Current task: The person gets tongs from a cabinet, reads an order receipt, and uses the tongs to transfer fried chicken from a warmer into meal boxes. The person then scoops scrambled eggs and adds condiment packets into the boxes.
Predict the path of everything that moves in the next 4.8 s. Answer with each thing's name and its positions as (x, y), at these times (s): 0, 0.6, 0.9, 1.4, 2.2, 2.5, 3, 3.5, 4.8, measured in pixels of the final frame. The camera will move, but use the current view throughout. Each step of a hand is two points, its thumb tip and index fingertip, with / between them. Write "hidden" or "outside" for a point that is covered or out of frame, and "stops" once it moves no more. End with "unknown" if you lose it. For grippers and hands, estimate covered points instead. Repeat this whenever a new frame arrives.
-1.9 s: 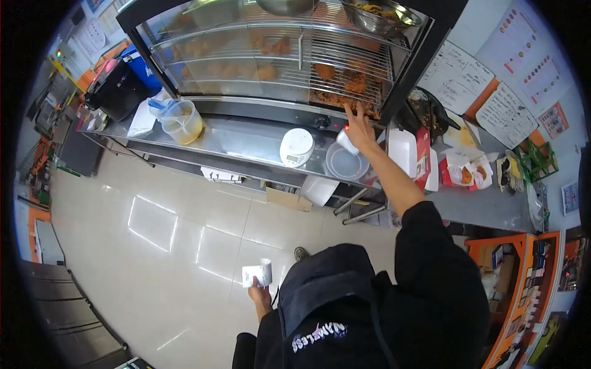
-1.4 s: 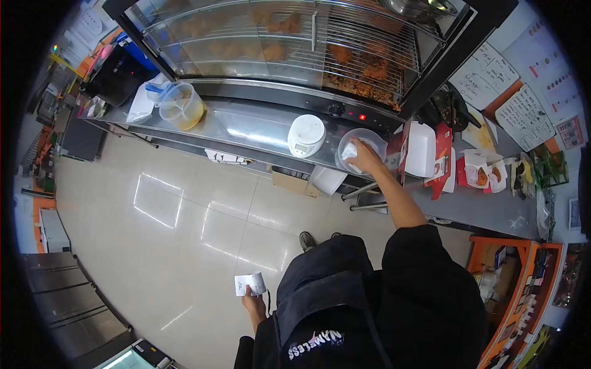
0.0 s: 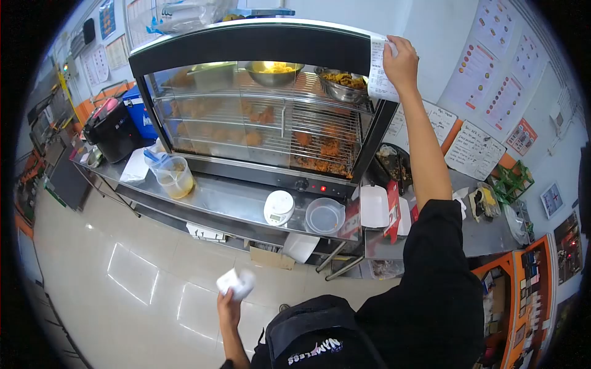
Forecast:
white paper receipt: (380, 70) (367, 81) (365, 82) (366, 60) hidden hidden hidden hidden hidden
white paper receipt: (235, 283) (236, 300) (240, 291) (285, 291) (445, 244) (462, 236) (473, 226) stops
left hand: (231, 290)/(231, 279) (225, 306)/(225, 296) (233, 295)/(233, 286) (283, 293)/(282, 286) (448, 243)/(444, 236) (464, 237)/(462, 230) (474, 222)/(468, 213) (478, 220)/(475, 211) (492, 214)/(485, 208)
right hand: (388, 44)/(390, 37) (368, 44)/(378, 38) (368, 44)/(379, 40) (368, 54)/(383, 45) (450, 244)/(448, 238) (468, 232)/(467, 234) (481, 207)/(483, 204) (497, 211)/(499, 208) (496, 212)/(493, 212)

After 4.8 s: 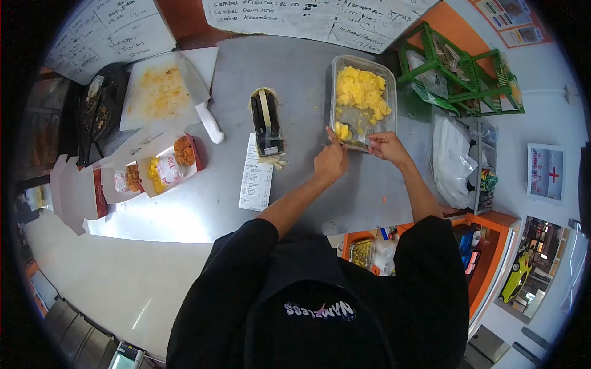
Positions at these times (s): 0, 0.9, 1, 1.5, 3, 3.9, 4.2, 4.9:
gray metal scoop: (347, 134) (348, 135) (349, 133) (358, 132) (345, 128) (103, 184) (95, 187) (93, 184)
left hand: (345, 148)/(325, 129) (345, 149)/(331, 125) (345, 150)/(334, 126) (343, 148)/(343, 124) (277, 194)/(284, 175) (111, 219)/(108, 209) (109, 209)/(105, 200) (114, 206)/(113, 199)
right hand: (370, 142)/(365, 140) (369, 146)/(362, 142) (369, 144)/(363, 141) (380, 149)/(374, 143) (378, 137)/(372, 130) (113, 193)/(110, 186) (106, 194)/(101, 188) (102, 193)/(100, 187)

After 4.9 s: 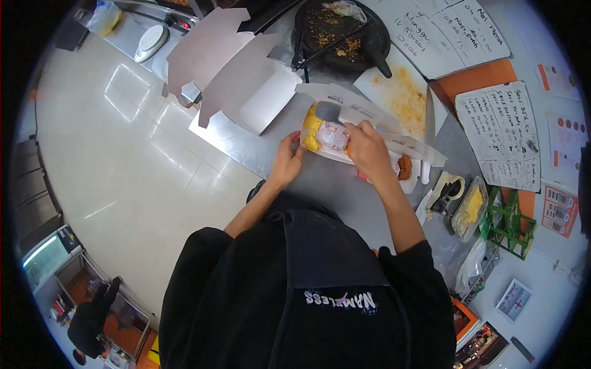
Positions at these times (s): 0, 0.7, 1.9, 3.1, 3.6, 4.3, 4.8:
gray metal scoop: (328, 112) (319, 125) (388, 179) (320, 113) (329, 109) (313, 114) (317, 113)
red and white meal box with food: (332, 137) (339, 134) (347, 128) (340, 127) (343, 122) (339, 121) (339, 119)
left hand: (303, 147)/(298, 134) (304, 149)/(300, 137) (359, 172)/(356, 155) (305, 133)/(303, 114) (306, 133)/(306, 114) (304, 131)/(305, 113) (302, 129)/(301, 111)
right hand: (352, 142)/(346, 130) (323, 136)/(323, 136) (401, 195)/(400, 192) (316, 133)/(319, 132) (325, 125)/(325, 131) (309, 132)/(311, 134) (314, 132)/(317, 135)

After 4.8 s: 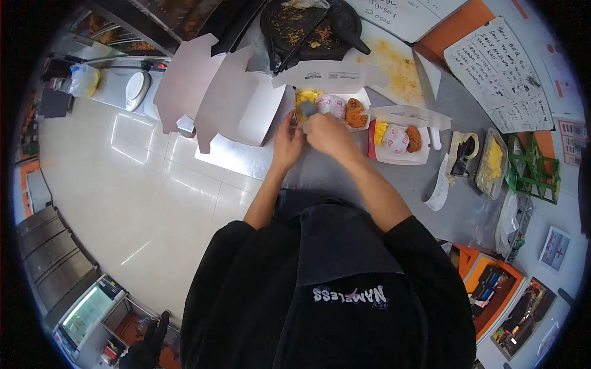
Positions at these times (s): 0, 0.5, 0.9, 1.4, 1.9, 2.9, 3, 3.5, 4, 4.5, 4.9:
gray metal scoop: (308, 109) (306, 111) (374, 126) (484, 178) (489, 171) stops
red and white meal box with food: (332, 109) (330, 109) (319, 112) (334, 126) stops
small clear packet of green condiment: hidden hidden hidden hidden hidden hidden hidden hidden (410, 182) (374, 157) (382, 156)
small clear packet of green condiment: hidden hidden hidden hidden hidden hidden hidden hidden (394, 197) (342, 166) (295, 136)
left hand: (299, 128)/(293, 111) (298, 127)/(292, 114) (299, 136)/(293, 121) (341, 157)/(327, 144) (410, 209)/(408, 198) (424, 224)/(424, 216) (416, 230)/(415, 222) (491, 208)/(489, 198) (396, 189)/(392, 184) (350, 159)/(341, 143) (299, 138)/(300, 135)
right hand: (309, 128)/(313, 130) (309, 132)/(311, 132) (395, 158)/(392, 149) (490, 196)/(490, 194) (540, 164)/(546, 162) (536, 155)/(536, 154) (540, 154)/(541, 155) (487, 215)/(487, 211) (429, 188)/(427, 185) (397, 161)/(398, 155) (400, 170)/(407, 155)

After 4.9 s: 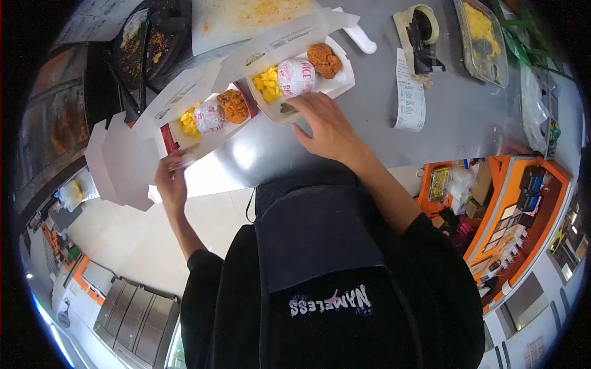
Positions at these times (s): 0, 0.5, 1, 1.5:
small clear packet of green condiment: (183, 159) (200, 150) (208, 149) (208, 149)
left hand: (182, 162)/(181, 158) (196, 160)/(196, 151) (213, 160)/(201, 144) (399, 133)/(403, 115)
right hand: (298, 125)/(293, 102) (308, 122)/(302, 102) (411, 138)/(421, 124) (413, 110)/(414, 94)

